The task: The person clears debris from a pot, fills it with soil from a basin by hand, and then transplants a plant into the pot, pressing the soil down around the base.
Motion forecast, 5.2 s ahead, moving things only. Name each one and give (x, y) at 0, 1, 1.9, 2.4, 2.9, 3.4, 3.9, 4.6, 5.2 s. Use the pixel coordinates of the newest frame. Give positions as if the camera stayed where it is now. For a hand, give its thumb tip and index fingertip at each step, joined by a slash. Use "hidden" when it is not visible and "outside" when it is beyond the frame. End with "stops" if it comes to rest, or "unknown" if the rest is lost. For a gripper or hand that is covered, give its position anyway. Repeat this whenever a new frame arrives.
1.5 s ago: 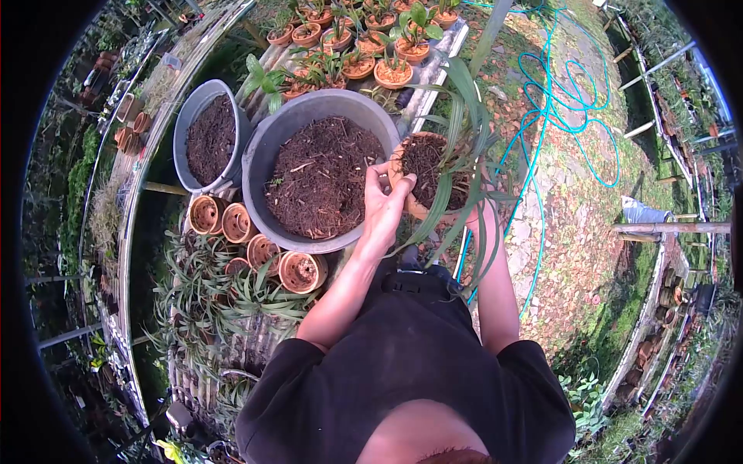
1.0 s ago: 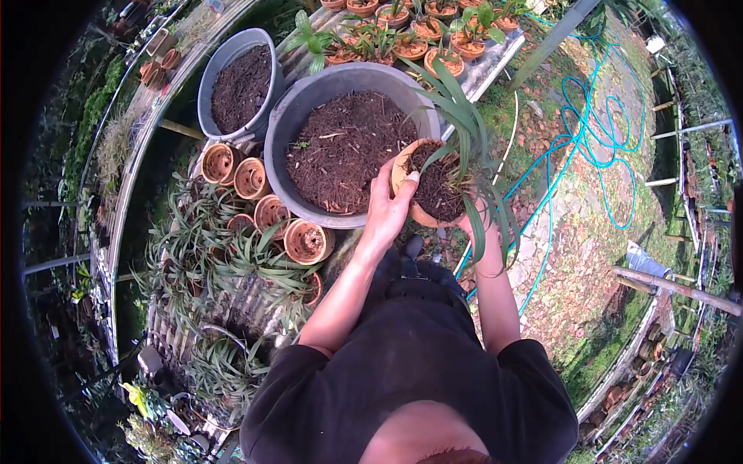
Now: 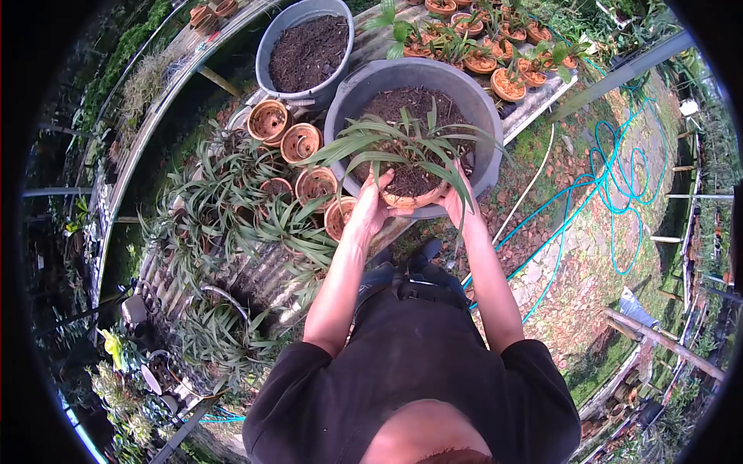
terracotta pot with long-leaved green plant: (410, 171) (344, 166) (380, 152) (388, 159) (382, 161) (382, 162) (382, 164) (387, 167) (383, 197)
left hand: (390, 171)/(395, 166) (326, 173)/(338, 168) (359, 156)/(369, 154) (370, 161)/(378, 159) (357, 164)/(372, 161) (356, 167)/(368, 162) (358, 178)/(355, 168) (361, 188)/(368, 179) (357, 221)/(365, 202)
right hand: (458, 161)/(439, 154) (421, 195)/(432, 188) (429, 145)/(435, 145) (406, 149)/(407, 139) (397, 172)/(391, 151) (401, 169)/(396, 149) (399, 183)/(392, 161) (387, 217)/(379, 189) (418, 191)/(416, 175)

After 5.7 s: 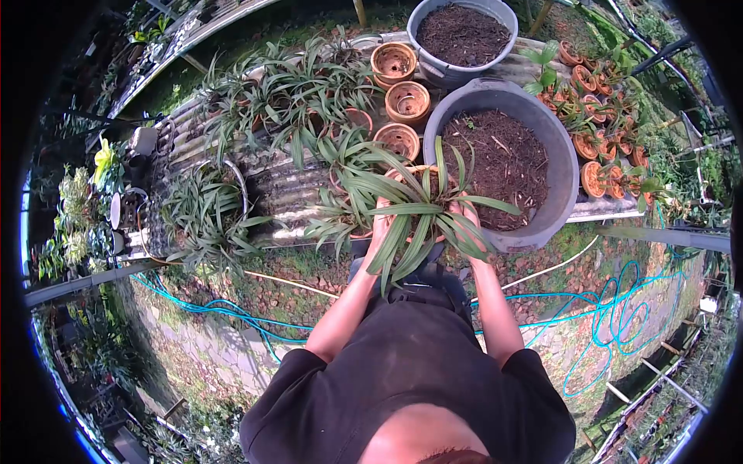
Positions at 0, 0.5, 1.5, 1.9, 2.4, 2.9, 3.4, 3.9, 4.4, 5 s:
terracotta pot with long-leaved green plant: (426, 205) (393, 186) (438, 211) (438, 211) (447, 206) (463, 212) (454, 207) (461, 210) (447, 207) (433, 213)
left hand: (391, 214)/(394, 198) (352, 175)/(365, 169) (396, 202)/(404, 200) (406, 197)/(415, 196) (416, 190)/(425, 190) (441, 197)/(444, 184) (424, 185)/(429, 177) (427, 178)/(432, 176) (413, 184)/(425, 188) (402, 182)/(410, 181)
right hand: (453, 203)/(445, 199) (496, 203)/(500, 203) (487, 198)/(491, 206) (486, 198)/(493, 202) (517, 200)/(522, 202) (513, 207)/(520, 207) (506, 201)/(509, 191) (494, 190)/(501, 179) (514, 185)/(503, 184) (489, 193)/(496, 192)

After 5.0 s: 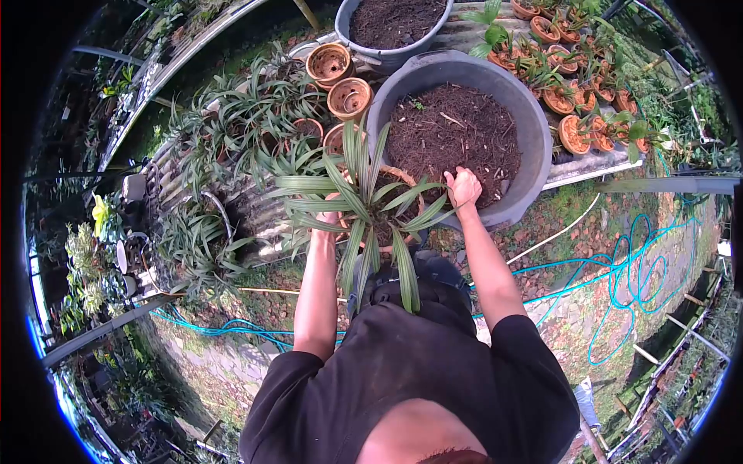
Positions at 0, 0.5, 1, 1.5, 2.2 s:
terracotta pot with long-leaved green plant: (380, 209) (391, 210) (408, 214) (406, 216) (397, 185)
left hand: (339, 186)/(350, 182) (362, 181)/(371, 176) (379, 187)/(386, 175) (367, 187)/(371, 180) (369, 175)/(370, 165)
right hand: (448, 173)/(457, 170) (464, 178)/(469, 174) (429, 194)/(436, 185) (415, 190)/(418, 176) (462, 185)/(462, 187)

